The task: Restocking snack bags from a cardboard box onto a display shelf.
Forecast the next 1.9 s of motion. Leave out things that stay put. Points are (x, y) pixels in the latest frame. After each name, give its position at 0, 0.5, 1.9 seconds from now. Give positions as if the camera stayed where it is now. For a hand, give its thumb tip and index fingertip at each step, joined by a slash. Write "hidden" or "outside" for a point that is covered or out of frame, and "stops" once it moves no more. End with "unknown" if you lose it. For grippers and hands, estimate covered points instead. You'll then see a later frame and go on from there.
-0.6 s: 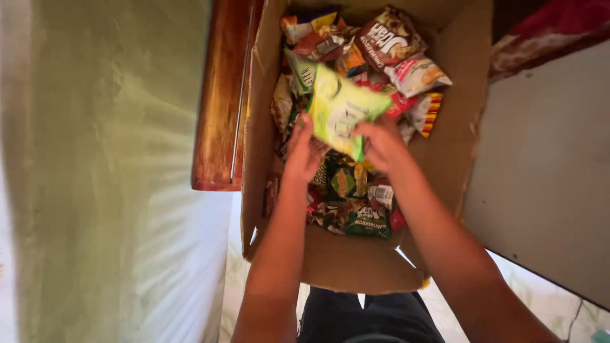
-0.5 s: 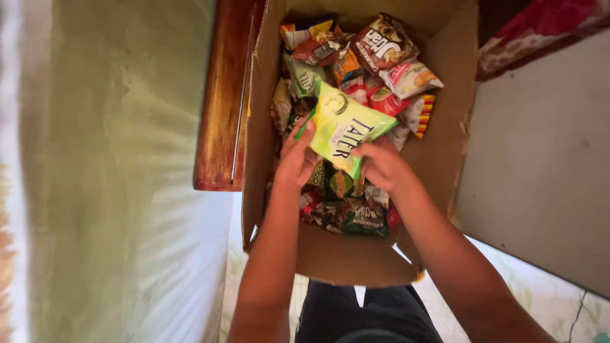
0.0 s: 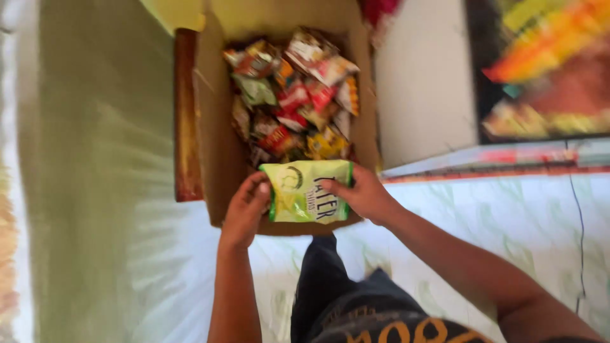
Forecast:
light green Tater Thins snack bag: (307, 191) (441, 255) (581, 314)
left hand: (270, 185)/(273, 178) (393, 228)/(399, 227) (594, 327)/(558, 282)
right hand: (325, 180)/(323, 170) (485, 248)/(469, 250) outside

